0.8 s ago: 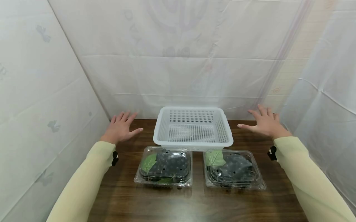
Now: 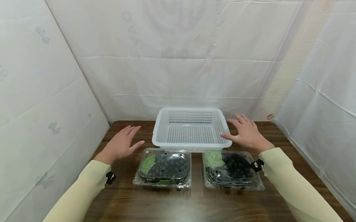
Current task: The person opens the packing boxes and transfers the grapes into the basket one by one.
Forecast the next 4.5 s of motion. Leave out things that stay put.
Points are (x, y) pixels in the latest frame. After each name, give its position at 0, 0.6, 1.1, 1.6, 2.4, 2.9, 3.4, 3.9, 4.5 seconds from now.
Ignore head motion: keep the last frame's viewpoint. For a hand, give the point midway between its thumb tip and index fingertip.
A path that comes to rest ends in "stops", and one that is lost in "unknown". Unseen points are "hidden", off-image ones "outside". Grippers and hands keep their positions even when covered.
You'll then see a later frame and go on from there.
left hand: (136, 135) (136, 147) (134, 152) (134, 155) (136, 158) (136, 159) (136, 161) stops
right hand: (221, 128) (206, 142) (194, 154) (186, 159) (174, 165) (168, 171) (163, 177) (157, 179) (148, 178)

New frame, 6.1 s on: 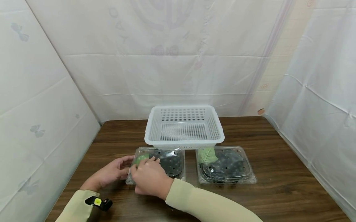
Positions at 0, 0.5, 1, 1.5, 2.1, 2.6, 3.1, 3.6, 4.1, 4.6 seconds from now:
right hand: (132, 175) (131, 176) (130, 181) (130, 180) (133, 173) (137, 175) (147, 173) (161, 171) (164, 172) (165, 169)

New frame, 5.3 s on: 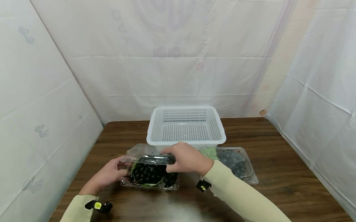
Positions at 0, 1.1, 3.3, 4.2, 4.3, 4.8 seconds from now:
clear plastic clamshell box: (151, 168) (141, 167) (126, 168) (121, 171) (121, 172) (123, 175)
bunch of dark grapes with green leaves: (153, 172) (139, 171) (120, 171) (114, 173) stops
left hand: (126, 166) (116, 157) unknown
right hand: (159, 161) (150, 152) (140, 137) (143, 153) (144, 155) (152, 162)

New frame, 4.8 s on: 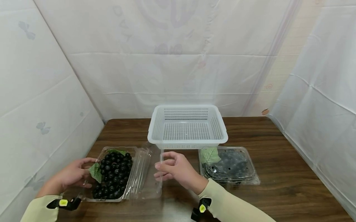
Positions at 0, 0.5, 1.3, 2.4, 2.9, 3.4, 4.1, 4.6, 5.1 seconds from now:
clear plastic clamshell box: (124, 173) (131, 176) (135, 175) (138, 175) (142, 175) (148, 175) (154, 174) stops
bunch of dark grapes with green leaves: (113, 175) (115, 177) (117, 174) (121, 174) (125, 174) (130, 174) (138, 173) stops
left hand: (89, 169) (90, 169) (94, 168) (100, 167) (104, 168) (108, 167) (115, 167) stops
right hand: (153, 161) (161, 169) (169, 168) (142, 173) (139, 173) (144, 174) (151, 174) (152, 174) (154, 174)

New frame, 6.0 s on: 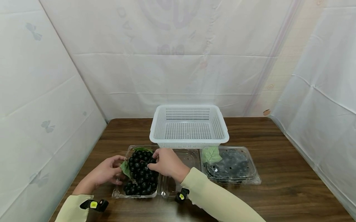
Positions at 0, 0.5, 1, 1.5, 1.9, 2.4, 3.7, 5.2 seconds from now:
bunch of dark grapes with green leaves: (142, 171) (142, 171) (142, 171) (142, 171) (142, 171) (141, 172) (141, 170) (140, 163)
right hand: (146, 164) (141, 162) (139, 159) (137, 159) (136, 162) (134, 163) (134, 160) (135, 150)

